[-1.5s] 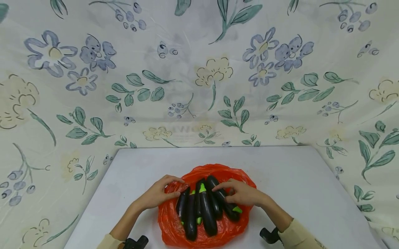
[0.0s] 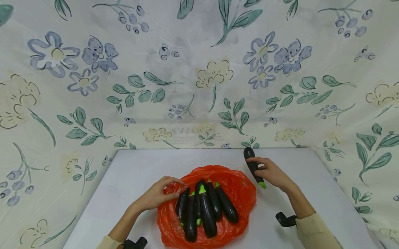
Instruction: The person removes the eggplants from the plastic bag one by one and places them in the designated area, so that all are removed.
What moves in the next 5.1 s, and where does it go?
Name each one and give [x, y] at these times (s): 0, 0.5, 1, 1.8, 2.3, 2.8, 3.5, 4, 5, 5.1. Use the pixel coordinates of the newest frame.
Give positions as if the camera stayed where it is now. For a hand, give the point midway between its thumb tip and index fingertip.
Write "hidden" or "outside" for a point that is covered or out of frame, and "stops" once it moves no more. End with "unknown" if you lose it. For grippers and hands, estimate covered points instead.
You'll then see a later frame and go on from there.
dark purple eggplant with green stem: [254, 167] [258, 175] [258, 177] [259, 178] [261, 179] [272, 180] stops
right hand: [240, 166] [243, 173] [243, 175] [244, 174] [245, 171] [242, 166] [222, 178] [215, 190] [213, 201] [212, 200]

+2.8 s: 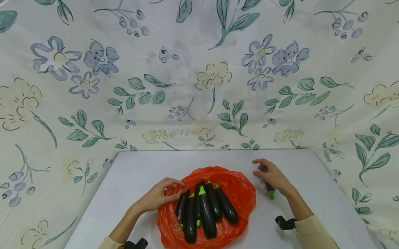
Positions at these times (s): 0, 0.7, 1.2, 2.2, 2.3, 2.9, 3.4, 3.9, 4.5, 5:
dark purple eggplant with green stem: [226, 205] [226, 205] [226, 205] [226, 205] [226, 205] [227, 205] [227, 205] [226, 204] [227, 199] [227, 196]
right hand: [242, 167] [221, 179] [214, 191] [212, 202] [212, 201] [212, 202] [212, 202] [212, 201] [213, 196] [214, 193]

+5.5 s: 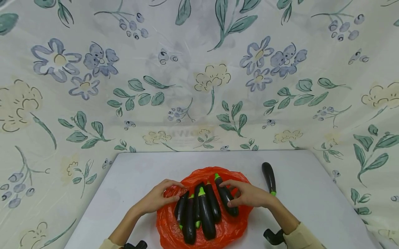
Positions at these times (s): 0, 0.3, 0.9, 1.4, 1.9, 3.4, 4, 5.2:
dark purple eggplant with green stem: [226, 196] [226, 195] [227, 192] [231, 187] [238, 179] [257, 183] [259, 183] [260, 182]
right hand: [213, 193] [214, 192] [215, 190] [218, 185] [226, 177] [243, 181] [246, 182] [249, 177]

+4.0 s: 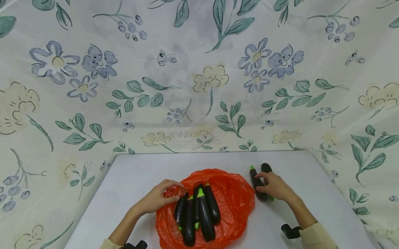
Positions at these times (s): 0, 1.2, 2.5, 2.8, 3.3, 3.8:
right hand: [245, 183] [248, 178] [217, 180] [208, 192] [201, 207] [196, 214]

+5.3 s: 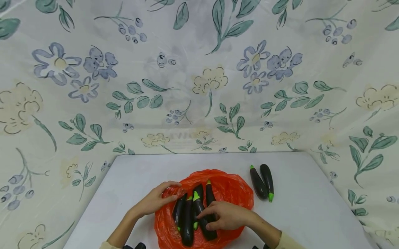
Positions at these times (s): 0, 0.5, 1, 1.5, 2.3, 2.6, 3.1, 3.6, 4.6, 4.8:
dark purple eggplant with green stem: [203, 216] [205, 214] [206, 208] [211, 204] [213, 197] [219, 189] [234, 173] [246, 167] [261, 167] [264, 167]
right hand: [193, 221] [194, 218] [196, 210] [199, 205] [203, 195] [208, 187] [224, 172] [235, 165] [249, 162] [252, 161]

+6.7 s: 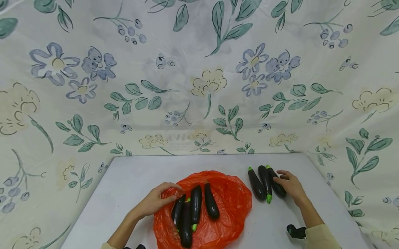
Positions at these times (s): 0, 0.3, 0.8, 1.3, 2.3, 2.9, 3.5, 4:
right hand: [264, 173] [263, 174] [263, 167] [250, 162] [215, 190] [208, 200] [205, 207] [204, 208]

